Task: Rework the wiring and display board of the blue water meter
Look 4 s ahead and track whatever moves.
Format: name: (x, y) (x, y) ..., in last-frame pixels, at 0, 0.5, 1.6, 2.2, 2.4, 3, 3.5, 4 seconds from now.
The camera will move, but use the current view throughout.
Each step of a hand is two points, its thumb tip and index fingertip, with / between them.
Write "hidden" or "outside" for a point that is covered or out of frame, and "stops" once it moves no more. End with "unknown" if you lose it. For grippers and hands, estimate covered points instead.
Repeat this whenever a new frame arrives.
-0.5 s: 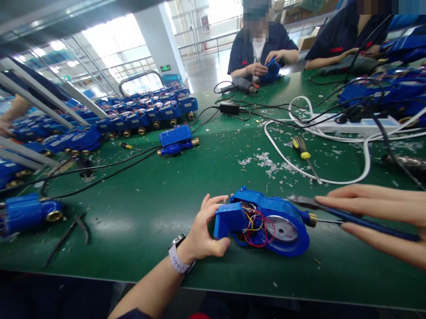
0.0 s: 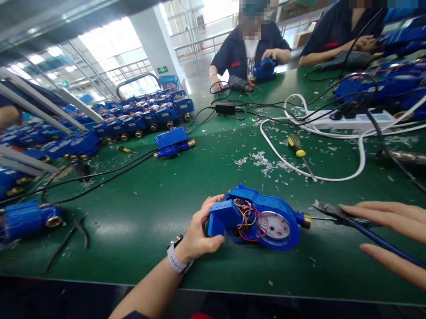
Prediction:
blue water meter with open housing: (264, 219) (263, 219) (260, 207) (268, 222) (275, 221) (305, 206) stops
LCD display board in blue tray: (224, 217) (226, 217) (230, 222) (245, 240) (258, 246) (282, 245) (278, 244) (275, 244)
blue-handled cutting pliers: hidden (359, 216) (316, 191) (316, 191) (316, 191) (316, 191) (316, 191) hidden
left hand: (224, 240)/(226, 204) (224, 249)/(227, 203) (224, 240)/(227, 220) (241, 242)/(245, 222) (250, 235)/(258, 221) (263, 225)/(277, 206) (277, 268)/(253, 227) (294, 273)/(260, 229)

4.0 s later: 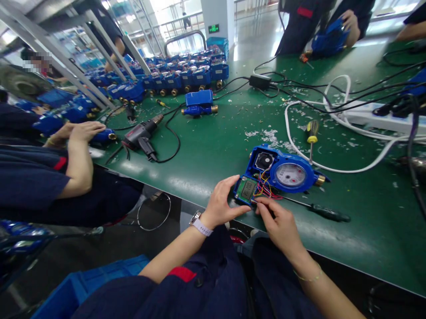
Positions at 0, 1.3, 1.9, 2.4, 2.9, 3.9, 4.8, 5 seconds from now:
LCD display board in blue tray: (246, 191) (248, 194) (247, 195) (245, 189) (244, 185) (239, 167) (242, 168) (244, 170)
left hand: (251, 210)/(239, 177) (248, 210)/(241, 179) (249, 212)/(243, 185) (241, 201)/(239, 179) (235, 198)/(233, 184) (242, 180)/(247, 185) (244, 186)/(245, 191) (245, 187)/(244, 193)
right hand: (259, 204)/(254, 203) (263, 203)/(260, 205) (268, 201)/(260, 199) (257, 201)/(256, 200) (258, 200)/(261, 197) (249, 202)/(244, 191) (254, 195)/(251, 191) (251, 195)/(251, 194)

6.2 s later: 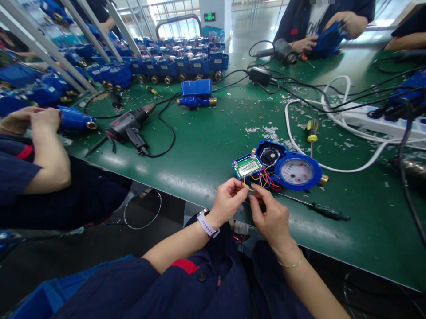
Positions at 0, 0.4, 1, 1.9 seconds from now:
right hand: (252, 197)/(249, 186) (254, 194)/(251, 191) (256, 194)/(253, 196) (256, 192)/(254, 197)

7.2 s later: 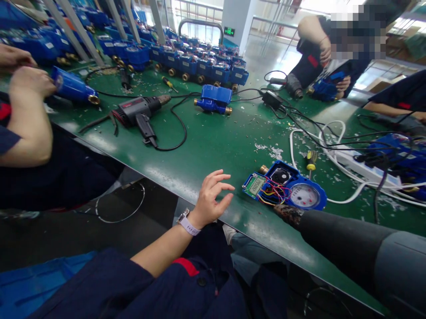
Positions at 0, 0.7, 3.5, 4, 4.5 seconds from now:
left hand: (230, 193)/(232, 190) (230, 194)/(233, 191) (230, 197)/(234, 190) (256, 202)/(263, 198) (259, 199)/(260, 198)

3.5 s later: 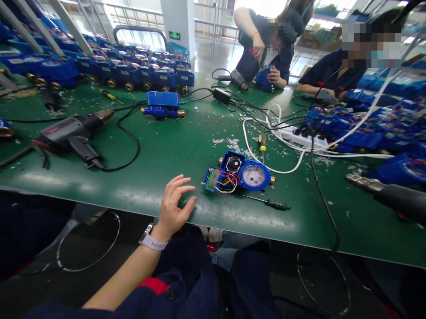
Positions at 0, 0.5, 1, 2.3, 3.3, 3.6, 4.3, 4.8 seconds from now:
left hand: (192, 197)/(193, 190) (216, 195)/(220, 189) (218, 190)/(219, 190) stops

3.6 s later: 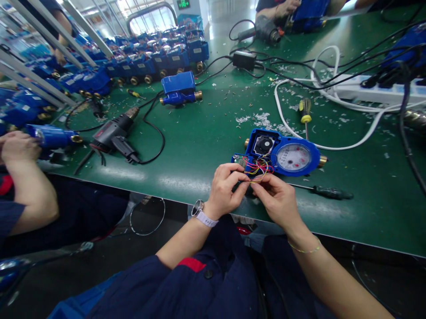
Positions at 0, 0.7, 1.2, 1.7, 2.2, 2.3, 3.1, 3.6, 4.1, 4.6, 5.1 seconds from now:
right hand: (251, 185)/(251, 185) (251, 185)/(253, 186) (253, 188)/(252, 184) (255, 183)/(251, 184) (254, 183)/(252, 184) (254, 183)/(252, 184) (253, 183)/(249, 182) (261, 183)/(257, 184) (257, 181)/(253, 184) (263, 182)/(260, 182) (263, 182)/(261, 183)

